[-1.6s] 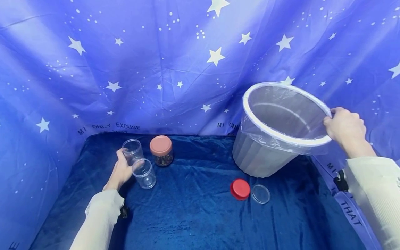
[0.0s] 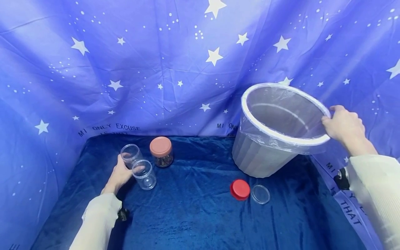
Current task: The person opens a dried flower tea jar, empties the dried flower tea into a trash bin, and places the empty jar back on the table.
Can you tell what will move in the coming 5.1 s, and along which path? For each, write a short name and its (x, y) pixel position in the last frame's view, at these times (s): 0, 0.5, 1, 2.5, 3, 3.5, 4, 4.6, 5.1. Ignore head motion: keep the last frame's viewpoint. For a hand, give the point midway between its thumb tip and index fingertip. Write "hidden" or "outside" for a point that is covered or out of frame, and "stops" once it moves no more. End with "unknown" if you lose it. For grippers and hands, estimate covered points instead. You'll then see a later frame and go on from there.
salmon pink screw lid: (161, 145) (161, 145) (161, 145) (161, 145) (161, 145) (161, 145) (162, 145) (163, 145) (170, 145)
left hand: (139, 161) (140, 160) (137, 163) (122, 138) (142, 136) (156, 141) (163, 147) (163, 150) (170, 150)
right hand: (336, 110) (336, 110) (342, 109) (287, 97) (258, 106) (236, 124) (223, 143) (223, 154) (226, 156)

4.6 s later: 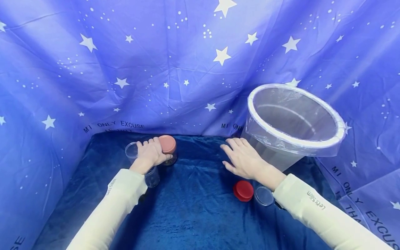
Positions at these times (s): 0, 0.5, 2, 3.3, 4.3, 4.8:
clear jar of dried flower tea: (169, 155) (170, 155) (183, 152) (199, 159) (206, 161) (209, 163)
salmon pink screw lid: (167, 144) (173, 144) (190, 147) (206, 153) (214, 154) (217, 155)
left hand: (168, 149) (175, 149) (191, 148) (206, 155) (213, 160) (213, 164)
right hand: (228, 154) (231, 157) (221, 157) (214, 149) (214, 151) (218, 151)

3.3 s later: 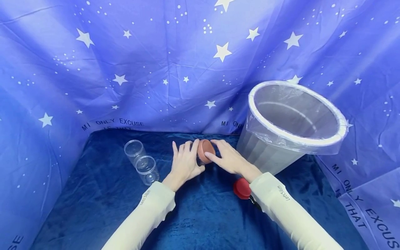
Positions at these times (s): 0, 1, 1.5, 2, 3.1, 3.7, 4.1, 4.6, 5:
clear jar of dried flower tea: (199, 157) (206, 159) (209, 161) (207, 161) (209, 167) stops
salmon pink screw lid: (206, 151) (214, 153) (217, 153) (216, 154) (219, 160) (213, 159) (213, 159) (215, 163) (216, 164)
left hand: (206, 153) (213, 159) (213, 162) (210, 161) (210, 167) (212, 171) (211, 170) (208, 167) (208, 167)
right hand: (214, 147) (214, 149) (218, 149) (217, 149) (218, 155) (215, 156) (215, 156) (221, 151) (218, 155)

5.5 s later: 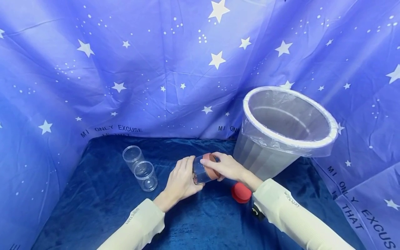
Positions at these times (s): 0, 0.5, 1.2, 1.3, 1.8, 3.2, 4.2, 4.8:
left hand: (204, 170) (205, 172) (204, 172) (203, 172) (204, 173) (205, 173) (206, 176) (208, 179)
right hand: (210, 159) (209, 164) (208, 168) (208, 166) (214, 157) (212, 162) (210, 167) (209, 171)

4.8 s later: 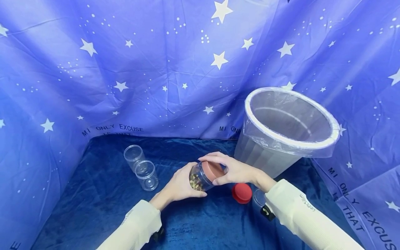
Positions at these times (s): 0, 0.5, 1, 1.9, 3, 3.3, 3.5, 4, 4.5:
clear jar of dried flower tea: (201, 176) (203, 172) (203, 173) (201, 175) (200, 174) (200, 173) (200, 172) (199, 171) (198, 169)
salmon pink screw lid: (213, 171) (215, 167) (215, 169) (213, 169) (212, 167) (214, 164) (217, 162) (221, 156) (223, 160)
left hand: (209, 179) (207, 174) (206, 175) (206, 177) (207, 177) (207, 175) (206, 175) (204, 174) (203, 171)
right hand: (211, 171) (215, 158) (218, 163) (210, 163) (210, 161) (211, 158) (214, 156) (220, 149) (222, 154)

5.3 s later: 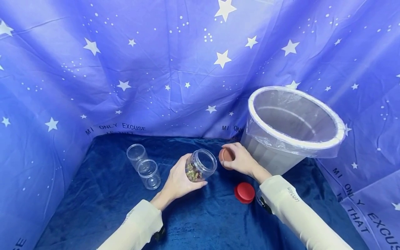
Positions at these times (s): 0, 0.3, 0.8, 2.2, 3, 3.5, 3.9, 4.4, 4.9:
clear jar of dried flower tea: (200, 167) (201, 167) (202, 167) (206, 167) (208, 164) (207, 162) (206, 162) (201, 156) (200, 155)
salmon pink screw lid: (227, 158) (226, 159) (224, 169) (225, 171) hidden hidden hidden (228, 173) (228, 173)
left hand: (205, 169) (207, 170) (208, 169) (212, 169) (213, 166) (213, 164) (211, 164) (206, 158) (205, 157)
right hand: (227, 154) (227, 157) (224, 166) (226, 170) (226, 172) (225, 172) (225, 163) (224, 144) (226, 130)

